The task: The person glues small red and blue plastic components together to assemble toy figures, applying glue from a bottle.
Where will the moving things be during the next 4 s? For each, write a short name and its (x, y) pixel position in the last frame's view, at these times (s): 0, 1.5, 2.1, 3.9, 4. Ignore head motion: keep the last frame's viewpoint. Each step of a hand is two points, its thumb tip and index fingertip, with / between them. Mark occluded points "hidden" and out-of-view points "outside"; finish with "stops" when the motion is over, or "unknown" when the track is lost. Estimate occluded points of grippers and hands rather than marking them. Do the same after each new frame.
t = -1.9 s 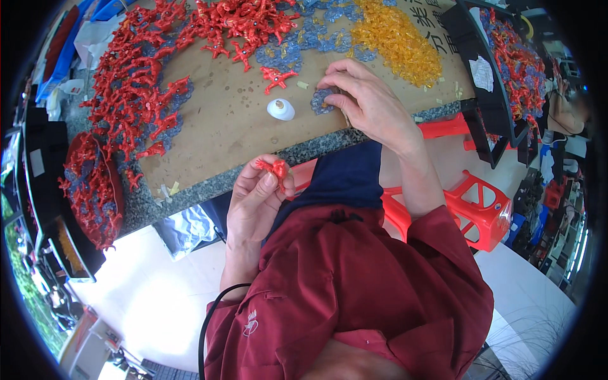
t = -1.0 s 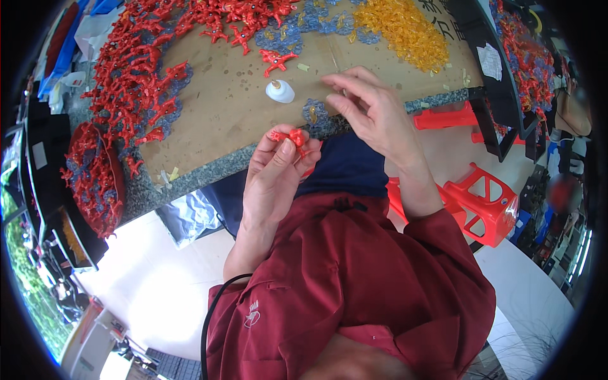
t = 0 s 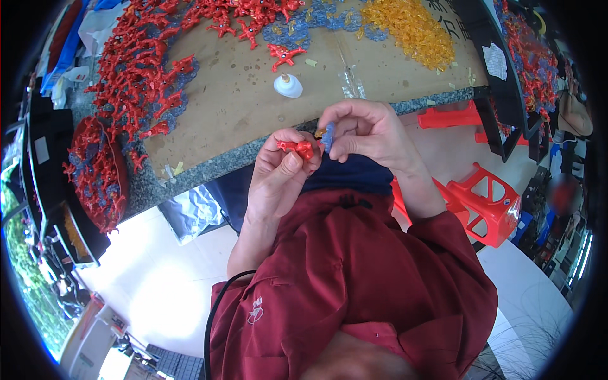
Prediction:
white glue bottle: (288, 85) (288, 85) (288, 85) (341, 119) (345, 123)
red toy figure: (297, 148) (304, 169) (312, 171) (203, 103) (203, 103)
red toy figure: (284, 55) (284, 55) (284, 55) (271, 131) (270, 132)
blue flower-shaped plastic base: (328, 136) (328, 177) (336, 172) (210, 105) (210, 105)
left hand: (293, 154)/(298, 138) (311, 172)/(307, 172) (314, 168)/(317, 163) (264, 141)/(273, 121) (261, 140)/(273, 120)
right hand: (333, 144)/(317, 123) (330, 181)/(327, 164) (333, 172)/(328, 158) (329, 131)/(331, 103) (332, 134)/(333, 106)

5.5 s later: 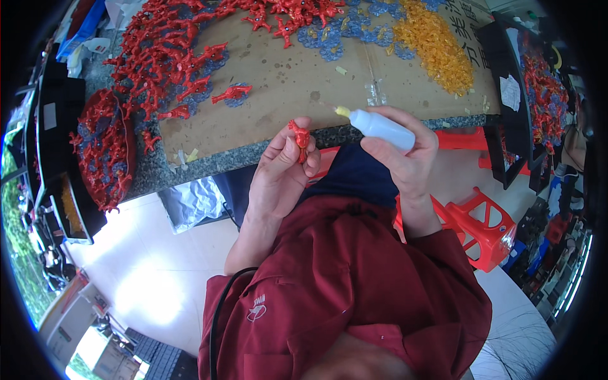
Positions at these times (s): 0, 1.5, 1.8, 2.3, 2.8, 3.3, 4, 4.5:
white glue bottle: (382, 130) (312, 90) stops
red toy figure: (301, 139) (342, 143) (342, 150) (328, 141) (333, 155) (336, 160) (333, 167) (334, 171)
blue flower-shaped plastic base: hidden (356, 132) (358, 129) (349, 133) (363, 154) (359, 159) (354, 177) (353, 183)
left hand: (287, 139)/(306, 119) (328, 144)/(343, 130) (328, 151)/(343, 137) (320, 147)/(331, 132) (329, 166)/(325, 145) (333, 169)/(329, 155) (333, 176)/(331, 161) (339, 179)/(336, 170)
right hand: (360, 144)/(366, 113) (361, 140)/(352, 115) (357, 143)/(341, 124) (354, 142)/(344, 111) (370, 153)/(362, 138) (366, 160)/(359, 145) (348, 183)/(352, 162) (346, 191)/(352, 172)

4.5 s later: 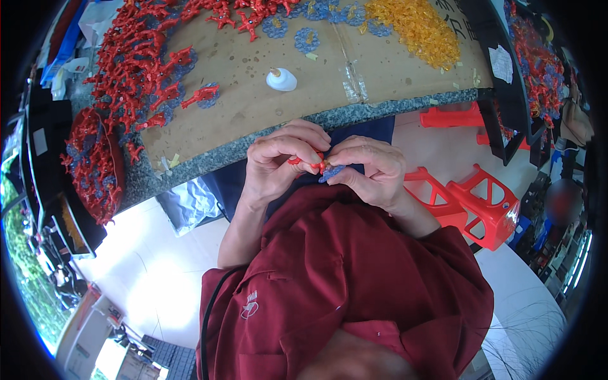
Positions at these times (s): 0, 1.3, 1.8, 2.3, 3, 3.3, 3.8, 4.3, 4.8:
white glue bottle: (280, 80) (283, 80) (338, 78) (364, 97) (356, 132) (360, 135) (355, 108) (280, 80) (280, 80)
red toy figure: (310, 162) (178, 127) stops
red toy figure: hidden hidden hidden (292, 100) (281, 125) (286, 126) (278, 129) (266, 134) (288, 129)
blue flower-shaped plastic base: (332, 173) (187, 123) stops
blue flower-shaped plastic base: (306, 40) (306, 40) (306, 40) (306, 40) (306, 40) (306, 40) (306, 40) (306, 40) (328, 66)
left hand: (318, 170)/(314, 161) (192, 124)/(171, 113) (254, 33)/(235, 11) (285, 107)/(286, 86) (267, 126)/(288, 119) (274, 129)/(291, 110) (263, 131)/(280, 116) (255, 138)/(265, 124) (274, 135)/(289, 115)
right hand: (327, 181)/(332, 161) (285, 94)/(292, 69) (327, 88)/(333, 67) (348, 104)/(353, 77) (338, 142)/(347, 110) (342, 146)/(349, 114) (337, 125)/(343, 95) (313, 70)/(316, 53) (324, 79)/(321, 59)

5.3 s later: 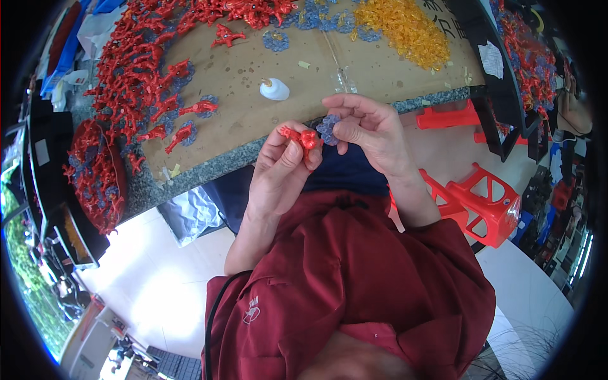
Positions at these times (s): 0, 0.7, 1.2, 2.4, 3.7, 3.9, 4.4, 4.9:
white glue bottle: (275, 89) (275, 89) (275, 89) (275, 89) (279, 91) (299, 87) (342, 91) (322, 105)
red toy figure: (301, 139) (308, 149) (306, 155) (301, 170) hidden hidden (191, 99) (191, 99)
red toy figure: (227, 36) (227, 36) (227, 36) (227, 36) (227, 36) (227, 36) (241, 32) (288, 124)
blue flower-shaped plastic base: (330, 129) (332, 148) (329, 159) (316, 186) hidden hidden hidden (198, 100)
left hand: (293, 143)/(304, 129) (301, 154)/(298, 141) (303, 156)/(303, 146) (307, 176)/(302, 172) (213, 96)/(204, 78) (229, 44)/(217, 36) (239, 50)/(230, 36) (284, 134)/(289, 113)
right hand: (338, 127)/(326, 110) (342, 148)/(332, 134) (334, 163)/(327, 144) (316, 194)/(321, 173) (277, 104)/(280, 76) (293, 101)/(298, 78) (328, 100)/(332, 75) (311, 119)/(315, 88)

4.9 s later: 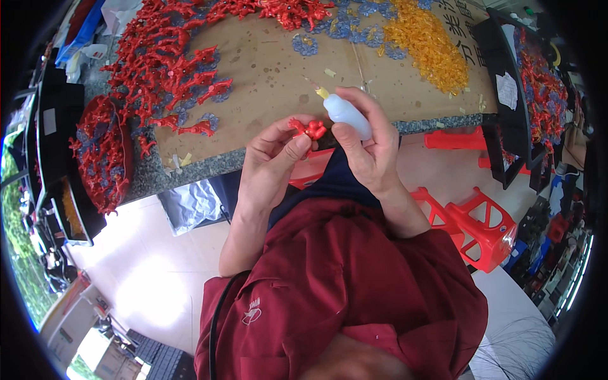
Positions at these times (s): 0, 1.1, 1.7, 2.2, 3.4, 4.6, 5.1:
white glue bottle: (346, 116) (360, 149) (295, 89) stops
red toy figure: (309, 129) (293, 134) (285, 141) (294, 144) (321, 152) (322, 162) (317, 173)
blue flower-shaped plastic base: (305, 45) (305, 45) (305, 45) (322, 59) (352, 149) (342, 172) (334, 185)
left hand: (304, 139)/(310, 119) (281, 137)/(300, 115) (276, 148)/(286, 124) (284, 148)/(295, 131) (321, 158)/(313, 143) (324, 170)/(317, 165) (318, 178)/(312, 175)
right hand: (332, 128)/(340, 98) (345, 158)/(354, 129) (296, 102)/(298, 76) (322, 63)/(314, 43) (366, 143)/(361, 130) (339, 174)/(341, 158) (332, 190)/(335, 171)

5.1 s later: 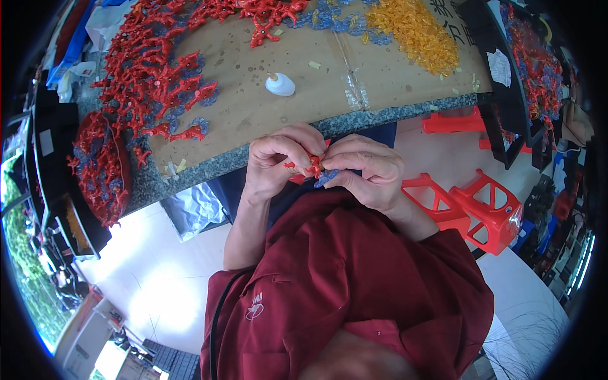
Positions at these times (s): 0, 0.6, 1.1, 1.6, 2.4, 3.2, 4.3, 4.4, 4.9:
white glue bottle: (279, 85) (279, 85) (282, 82) (351, 75) (371, 94) (366, 137) (302, 75) stops
red toy figure: (309, 166) (302, 165) (251, 87) (246, 89) (237, 93) stops
red toy figure: (262, 33) (262, 33) (262, 33) (280, 57) (312, 104) (289, 123) (287, 131) (291, 128) (311, 126)
blue flower-shaped plastic base: (327, 178) (323, 169) hidden hidden (241, 97) stops
left hand: (310, 171)/(303, 169) (304, 163)/(301, 158) (250, 85)/(245, 66) (259, 34)/(249, 18) (297, 105)/(307, 93) (278, 128)/(295, 113) (273, 131)/(289, 123) (278, 130)/(292, 122) (298, 127)/(319, 116)
right hand: (326, 182)/(327, 163) (323, 174)/(320, 153) (284, 96)/(287, 68) (339, 84)/(342, 65) (359, 104)/(363, 79) (348, 146)/(357, 119) (334, 68)/(338, 41) (355, 35)/(361, 14) (346, 106)/(343, 82)

